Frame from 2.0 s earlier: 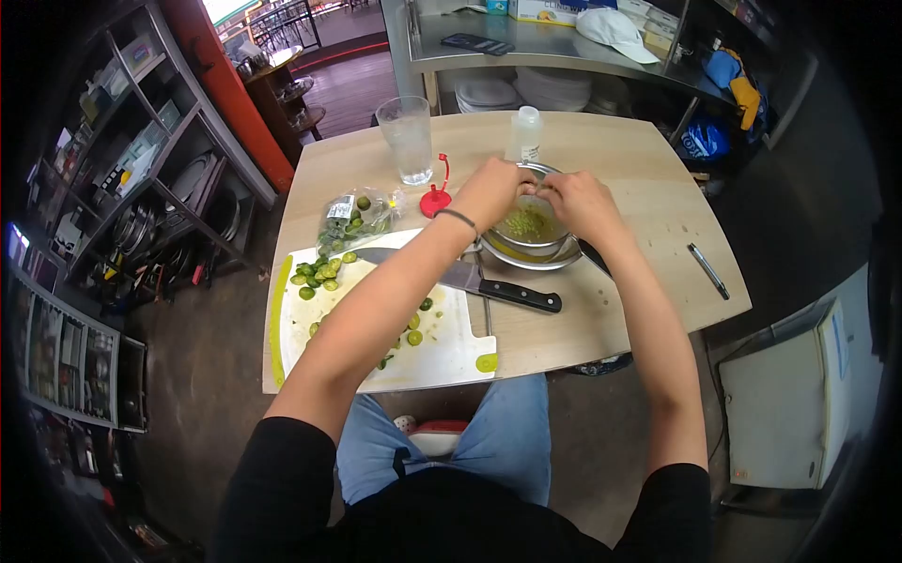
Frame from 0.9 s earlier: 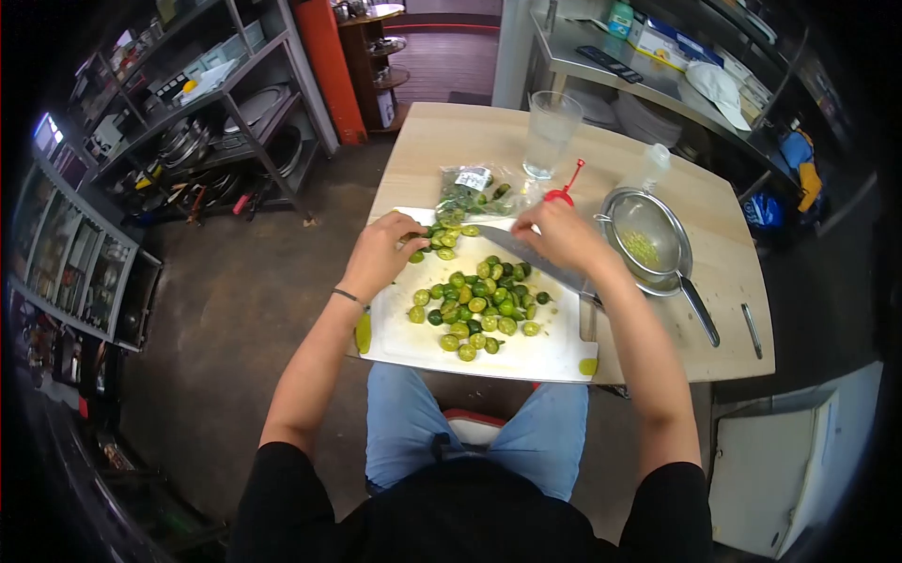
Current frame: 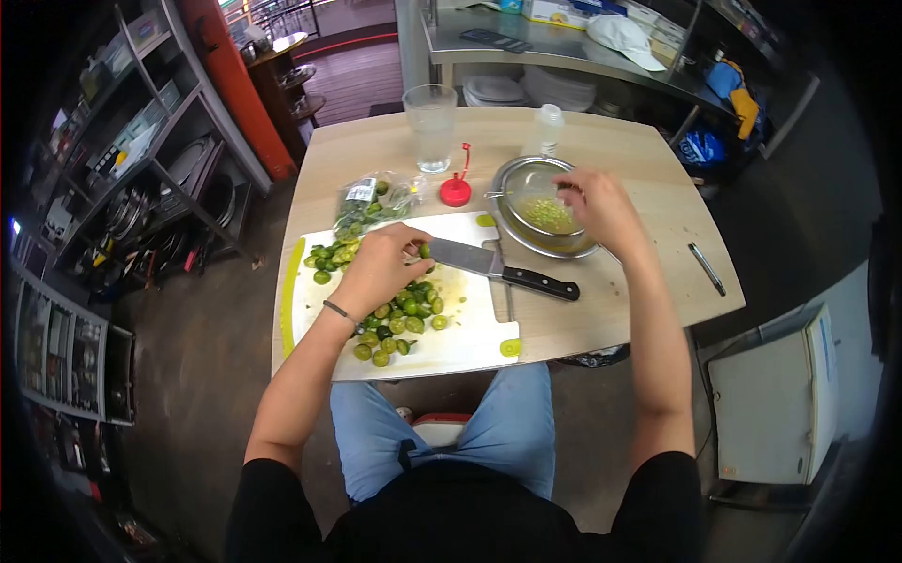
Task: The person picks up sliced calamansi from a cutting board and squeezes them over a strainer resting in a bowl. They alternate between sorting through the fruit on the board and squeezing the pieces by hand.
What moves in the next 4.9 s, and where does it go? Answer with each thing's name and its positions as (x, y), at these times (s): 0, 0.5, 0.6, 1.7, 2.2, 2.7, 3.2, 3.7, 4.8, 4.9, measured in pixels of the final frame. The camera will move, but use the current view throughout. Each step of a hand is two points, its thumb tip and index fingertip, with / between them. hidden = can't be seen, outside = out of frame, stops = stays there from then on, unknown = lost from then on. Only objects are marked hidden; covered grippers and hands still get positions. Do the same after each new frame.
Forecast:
calamansi half: (424, 251) (538, 190) (548, 188) (558, 179) (566, 174) (556, 179) (313, 260) (316, 266) hidden hidden
calamansi half: (564, 187) (565, 188) (565, 188) (570, 182) (579, 178) (567, 189) (412, 228) hidden hidden hidden
left hand: (430, 259)/(427, 238) (540, 197)/(541, 180) (548, 193)/(550, 182) (549, 180)/(554, 181) (549, 173)/(565, 171) (554, 182)/(557, 173) (319, 262)/(310, 251) (325, 268)/(315, 256) (387, 255)/(387, 243) (387, 247)/(390, 235)
right hand: (561, 190)/(553, 178) (574, 189)/(563, 185) (573, 189)/(564, 185) (573, 188)/(572, 187) (587, 186)/(580, 182) (568, 187)/(569, 188) (412, 233)/(409, 223) (410, 271)/(397, 261) (460, 288)/(462, 279) (458, 290)/(461, 282)

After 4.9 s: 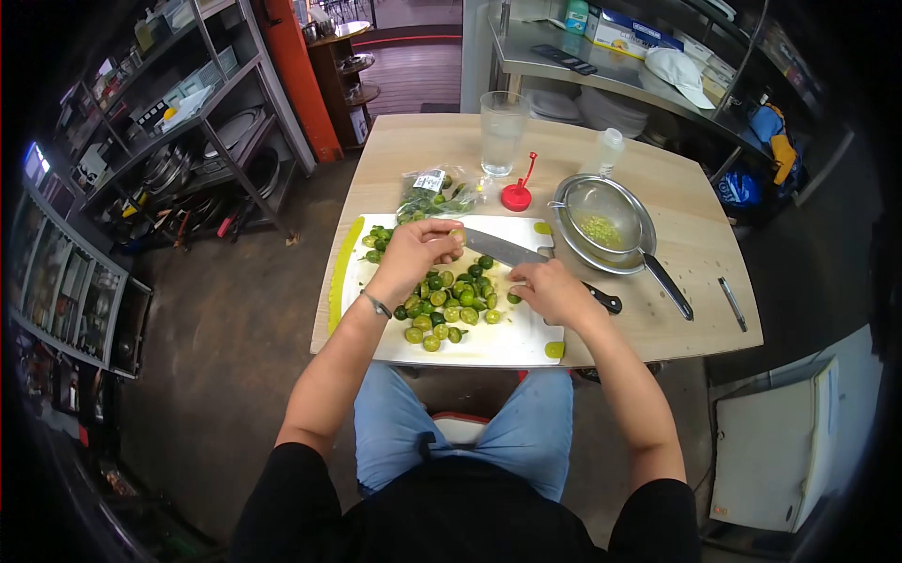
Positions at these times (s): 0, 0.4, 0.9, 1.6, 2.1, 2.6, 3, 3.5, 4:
calamansi half: (458, 235) (497, 219) (607, 202) (605, 202) (613, 193) (616, 187) (613, 204) (402, 191) (373, 248)
calamansi half: (514, 297) (528, 266) (622, 204) (620, 203) (621, 195) (629, 189) (622, 206) (500, 216) hidden
left hand: (457, 237)/(459, 226) (485, 208)/(498, 200) (613, 209)/(610, 194) (603, 203)/(603, 200) (614, 193)/(622, 188) (617, 185)/(621, 181) (617, 207)/(616, 200) (413, 194)/(412, 182) (382, 254)/(378, 237)
right hand: (515, 289)/(517, 281) (529, 278)/(526, 259) (626, 208)/(623, 202) (625, 207)/(626, 200) (628, 200)/(625, 197) (633, 191)/(632, 188) (625, 208)/(626, 204) (497, 219)/(498, 210) (468, 249)/(459, 242)

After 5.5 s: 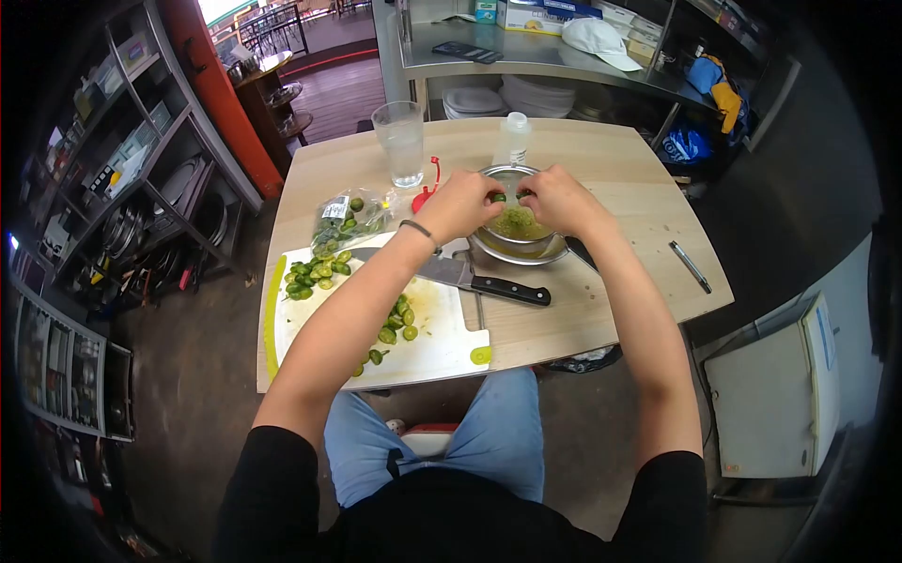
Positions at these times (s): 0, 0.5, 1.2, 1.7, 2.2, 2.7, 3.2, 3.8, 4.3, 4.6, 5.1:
calamansi half: (498, 197) (514, 191) (520, 188) (524, 187) (525, 179) (517, 194) (325, 209) (296, 273) hidden hidden hidden
calamansi half: (524, 194) (524, 193) (531, 193) (533, 189) (536, 180) (532, 192) (418, 223) hidden hidden hidden hidden
calamansi half: hidden hidden hidden hidden hidden hidden hidden hidden (357, 301) (366, 296) (390, 237)
calamansi half: hidden hidden hidden hidden hidden hidden hidden hidden (392, 288) (414, 262) (516, 187)
left hand: (500, 202)/(502, 187) (514, 191)/(514, 189) (519, 187)/(521, 184) (512, 191)/(516, 189) (518, 182)/(522, 180) (517, 198)/(518, 192) (330, 211)/(329, 199) (302, 275)/(299, 262) (355, 302)/(358, 285) (367, 307)/(372, 289) (385, 232)/(390, 226)
right hand: (527, 196)/(520, 188) (531, 193)/(533, 194) (535, 197)/(534, 189) (545, 194)/(538, 192) (545, 186)/(537, 182) (535, 193)/(535, 189) (415, 229)/(415, 220) (365, 255)/(358, 250) (402, 291)/(388, 280) (420, 268)/(413, 257) (526, 185)/(505, 177)

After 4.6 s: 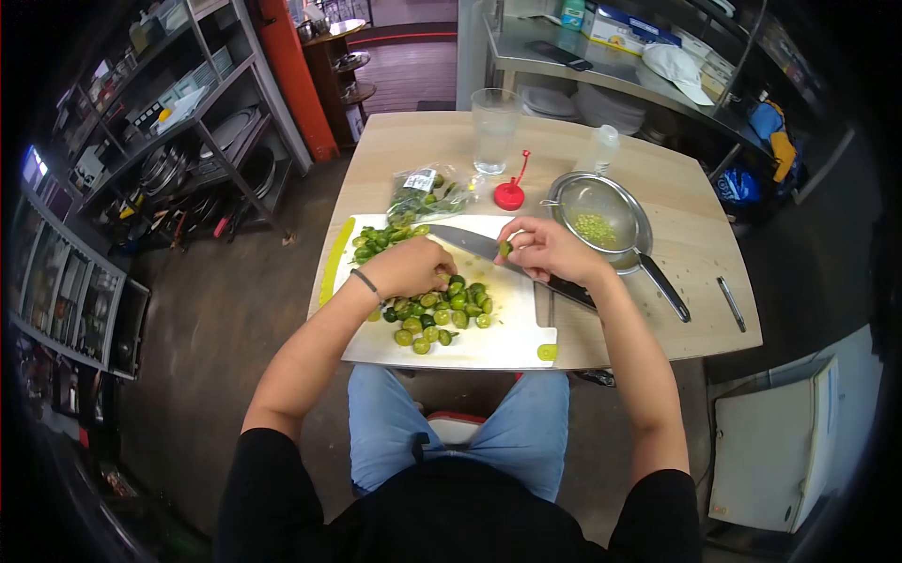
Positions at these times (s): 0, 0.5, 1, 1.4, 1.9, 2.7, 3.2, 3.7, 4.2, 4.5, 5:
calamansi half: (443, 274) (486, 220) (603, 192) (609, 199) (607, 203) (610, 193) (611, 193) (612, 193) (517, 183) (401, 212) (396, 228)
calamansi half: (505, 249) (616, 199) (623, 211) (618, 207) (616, 206) (619, 195) (620, 197) (622, 203) (561, 205) (438, 230) hidden
left hand: (442, 286)/(449, 268) (484, 214)/(486, 209) (605, 183)/(606, 179) (609, 202)/(613, 192) (608, 201)/(605, 195) (611, 188)/(611, 189) (607, 190)/(611, 189) (614, 193)/(614, 185) (525, 190)/(526, 179) (408, 216)/(409, 205) (402, 230)/(401, 219)
right hand: (511, 257)/(503, 244) (627, 199)/(607, 188) (625, 213)/(622, 205) (625, 211)/(624, 209) (622, 212)/(621, 208) (625, 200)/(627, 200) (626, 201)/(624, 197) (624, 206)/(625, 203) (563, 209)/(562, 201) (442, 235)/(445, 229) (472, 282)/(459, 265)

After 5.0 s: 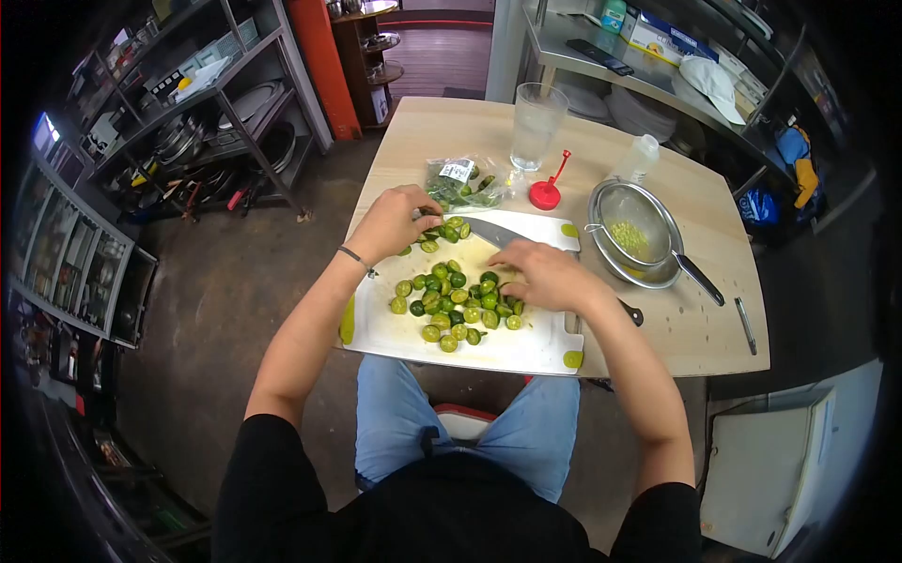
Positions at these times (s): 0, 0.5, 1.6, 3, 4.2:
calamansi half: hidden hidden (509, 285) (474, 228) (563, 203)
left hand: (437, 220)/(436, 209) (486, 278)/(490, 264) (507, 290)/(511, 275) (476, 238)/(482, 216) (563, 211)/(569, 196)
right hand: (506, 282)/(494, 263) (533, 275)/(528, 266) (574, 288)/(563, 268) (528, 275)/(522, 269) (569, 283)/(563, 273)

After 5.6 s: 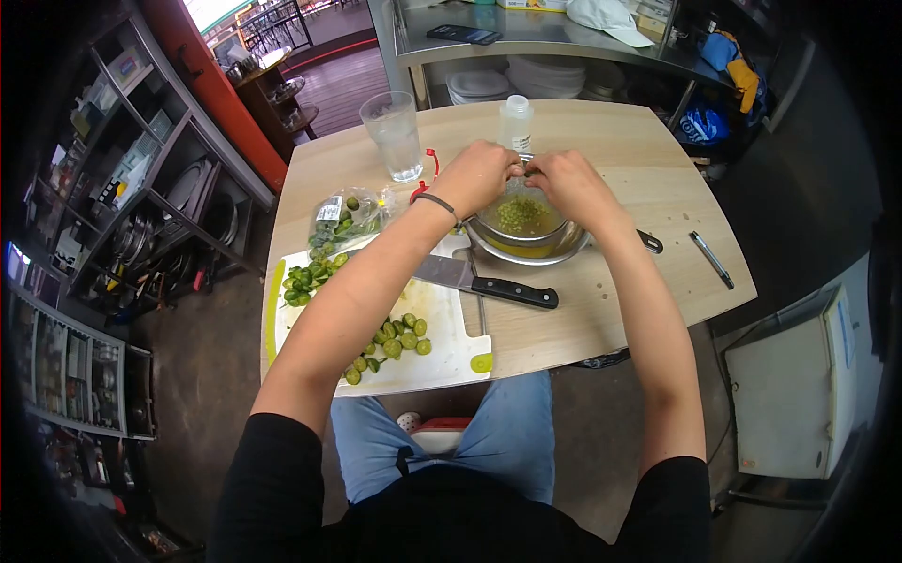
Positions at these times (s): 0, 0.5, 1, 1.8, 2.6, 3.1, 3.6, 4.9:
calamansi half: (519, 167) (520, 165) (523, 177) (302, 268) hidden hidden hidden hidden
calamansi half: (531, 172) (531, 168) (535, 182) (342, 247) hidden hidden hidden hidden
calamansi half: hidden hidden hidden hidden (387, 324) (383, 315) (370, 267) (520, 179)
calamansi half: hidden hidden hidden hidden (425, 309) (436, 314) (473, 240) (542, 170)
left hand: (515, 166)/(515, 164) (515, 164)/(519, 164) (514, 176)/(520, 170) (304, 269)/(303, 261) (392, 333)/(392, 313) (386, 321)/(393, 306) (360, 264)/(373, 245) (519, 183)/(524, 173)
right hand: (532, 175)/(528, 167) (541, 177)/(530, 168) (540, 180)/(538, 180) (342, 250)/(346, 241) (424, 320)/(422, 306) (440, 320)/(440, 304) (473, 249)/(467, 231) (544, 167)/(543, 163)

